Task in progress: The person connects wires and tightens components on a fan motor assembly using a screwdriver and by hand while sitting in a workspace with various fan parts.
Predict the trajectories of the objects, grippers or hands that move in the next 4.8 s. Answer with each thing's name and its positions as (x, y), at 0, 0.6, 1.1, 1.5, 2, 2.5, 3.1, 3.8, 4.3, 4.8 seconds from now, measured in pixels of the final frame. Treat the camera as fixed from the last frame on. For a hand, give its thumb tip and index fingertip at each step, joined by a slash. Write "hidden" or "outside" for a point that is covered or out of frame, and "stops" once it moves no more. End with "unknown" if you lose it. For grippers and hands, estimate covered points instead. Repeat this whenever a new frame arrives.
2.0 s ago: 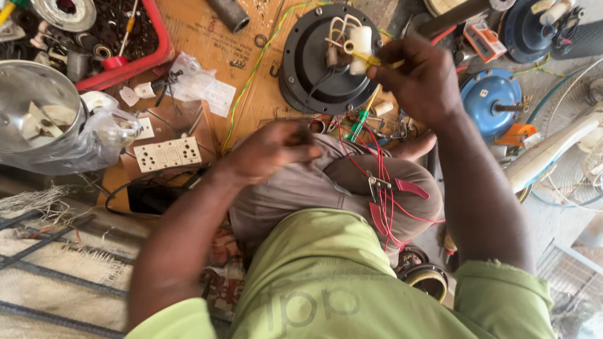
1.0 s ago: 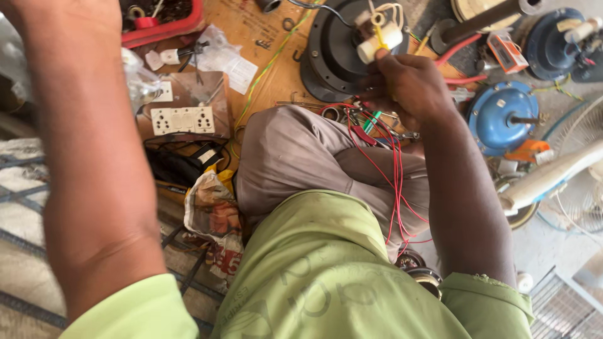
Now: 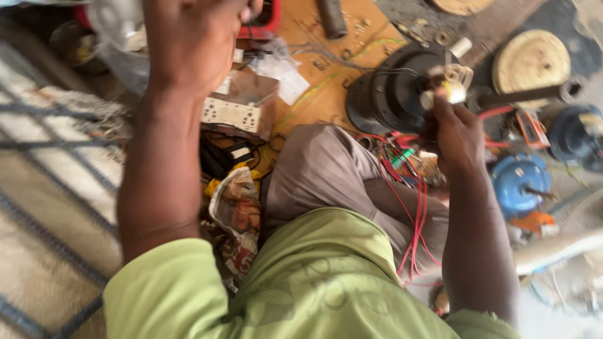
black ceiling fan motor: (416, 89) (430, 95) stops
yellow-handled screwdriver: (447, 85) (493, 87) stops
pair of black lead wires: hidden (383, 91) (385, 141) (396, 149) (410, 144) (402, 144) (407, 141) (409, 153) (408, 162) (415, 150)
right hand: (443, 93)/(430, 113) (406, 107)/(421, 89) (392, 149)/(393, 142) (404, 146)/(401, 159) (463, 144)/(443, 160) (423, 143)/(405, 151) (415, 147)/(422, 141) (435, 162)/(418, 156) (431, 172)/(431, 150) (421, 164)/(419, 173)

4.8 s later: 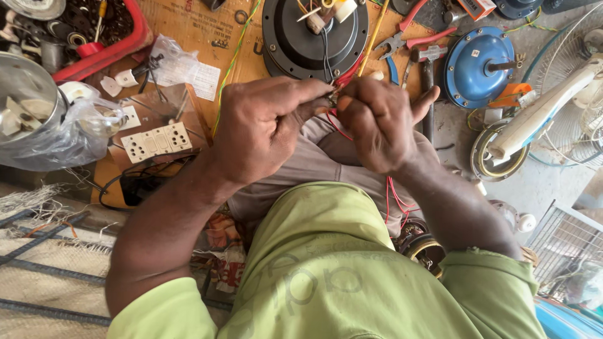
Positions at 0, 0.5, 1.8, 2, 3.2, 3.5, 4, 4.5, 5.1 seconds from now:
black ceiling fan motor: (316, 31) (316, 31) (316, 31) (316, 31) (316, 31) (309, 31) (298, 32) (199, 68) (213, 72)
yellow-handled screwdriver: (327, 4) (327, 4) (327, 4) (327, 4) outside (341, 13) (336, 18) (211, 56) (211, 69)
pair of black lead wires: (333, 94) (317, 91) (321, 119) (324, 118) (248, 135) (225, 141) (191, 133) (214, 133) (232, 142)
left hand: (303, 105)/(316, 91) (289, 88)/(290, 73) (314, 98)/(316, 86) (317, 100)/(317, 90) (184, 118)/(187, 112) (155, 131)/(158, 125) (137, 121)/(136, 120) (171, 140)/(171, 140) (191, 143)/(193, 142)
right hand: (347, 104)/(352, 113) (353, 99)/(357, 80) (362, 90)/(339, 95) (354, 84)/(337, 92) (384, 8)/outside (372, 46)/(367, 44) (356, 30)/(360, 33) (265, 64)/(277, 82) (250, 81)/(264, 97)

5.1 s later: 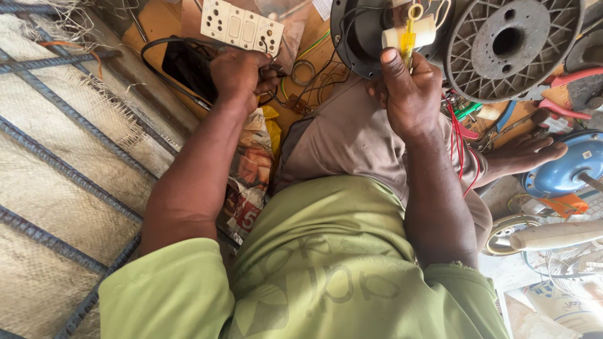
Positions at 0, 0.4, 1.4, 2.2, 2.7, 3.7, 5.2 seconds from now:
black ceiling fan motor: (388, 30) (391, 33) (393, 22) outside (503, 9) (519, 39) (541, 86)
yellow-handled screwdriver: (408, 41) (412, 44) (421, 37) outside outside (599, 74) outside
pair of black lead wires: (306, 83) (303, 75) (307, 68) (308, 58) (319, 37) (347, 42) (480, 111)
left hand: (266, 54)/(268, 55) (253, 46)/(254, 47) (266, 34)/(263, 33) (267, 33)/(265, 36) (267, 30)/(266, 33) (269, 34)/(269, 33) (451, 113)/(470, 85)
right hand: (392, 50)/(385, 72) (395, 53)/(388, 76) (398, 49)/(391, 71) outside/(430, 5) (596, 48)/(545, 80) (600, 106)/(543, 132) (602, 184)/(556, 176)

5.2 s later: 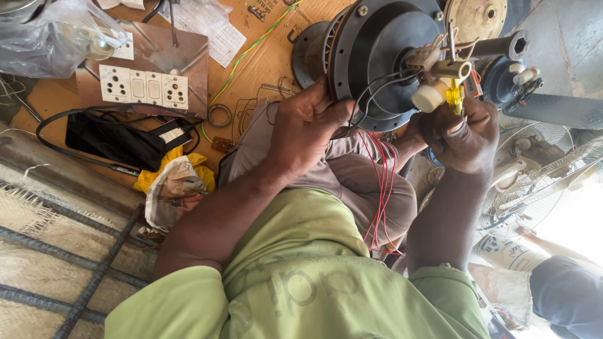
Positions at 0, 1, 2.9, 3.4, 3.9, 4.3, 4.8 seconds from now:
black ceiling fan motor: (391, 64) (365, 62) (369, 51) (370, 55) stops
yellow-handled screwdriver: (455, 94) (411, 66) (418, 57) (440, 48) stops
pair of black lead wires: (367, 99) (316, 34) (235, 85) (290, 124) (286, 118) (287, 126) (287, 126)
left hand: (348, 106)/(353, 82) (241, 34)/(261, 28) (186, 11)/(187, 13) (249, 89)/(254, 83) (259, 110)/(259, 98) (285, 114)/(286, 109) (266, 114)/(271, 111)
right hand: (462, 125)/(438, 132) (421, 69)/(397, 100) (427, 48)/(413, 76) (474, 59)/(460, 52) (340, 71)/(322, 74) (317, 93)/(307, 88) (318, 82)/(309, 80)

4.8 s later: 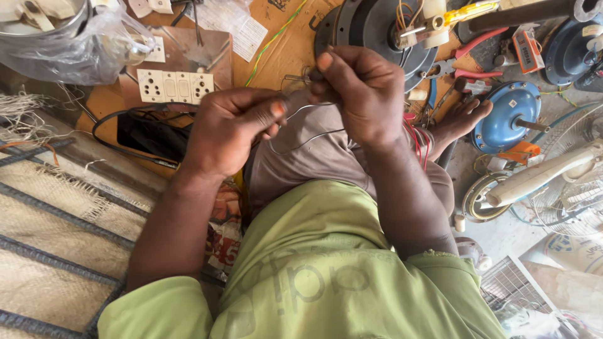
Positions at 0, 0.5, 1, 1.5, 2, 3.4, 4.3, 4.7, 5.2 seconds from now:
black ceiling fan motor: (386, 36) (385, 49) (390, 47) (326, 42) (314, 39) (314, 41) (323, 35) stops
yellow-handled screwdriver: (460, 15) (451, 38) (440, 39) (356, 36) (336, 27) (340, 29) (346, 17) stops
pair of black lead wires: (303, 118) (253, 109) (272, 98) (258, 110) (262, 108) (271, 113) (269, 101) stops
left hand: (280, 107)/(287, 103) (209, 66)/(211, 64) (217, 61)/(219, 65) (194, 92)/(199, 99) (201, 94)/(207, 103) (206, 95)/(210, 99) (202, 86)/(205, 95) stops
right hand: (334, 69)/(326, 68) (473, 55)/(475, 34) (466, 28)/(448, 70) (394, 46)/(384, 84) (373, 36)/(362, 75) (385, 36)/(374, 77) (390, 29)/(377, 62) (391, 23)/(378, 59) (389, 20)/(375, 58)

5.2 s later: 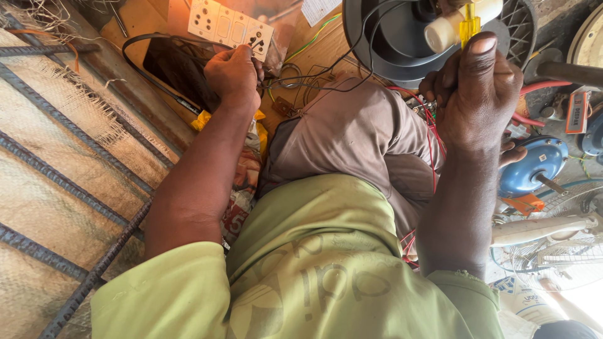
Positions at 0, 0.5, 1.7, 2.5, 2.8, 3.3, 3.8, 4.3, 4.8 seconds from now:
left hand: (250, 38)/(252, 44) (249, 37)/(251, 45) (250, 38)/(251, 46) (250, 38)/(250, 44) (249, 38)/(248, 45) (251, 38)/(251, 43) (250, 37)/(251, 43) (252, 41)/(247, 35) (253, 40)/(242, 25)

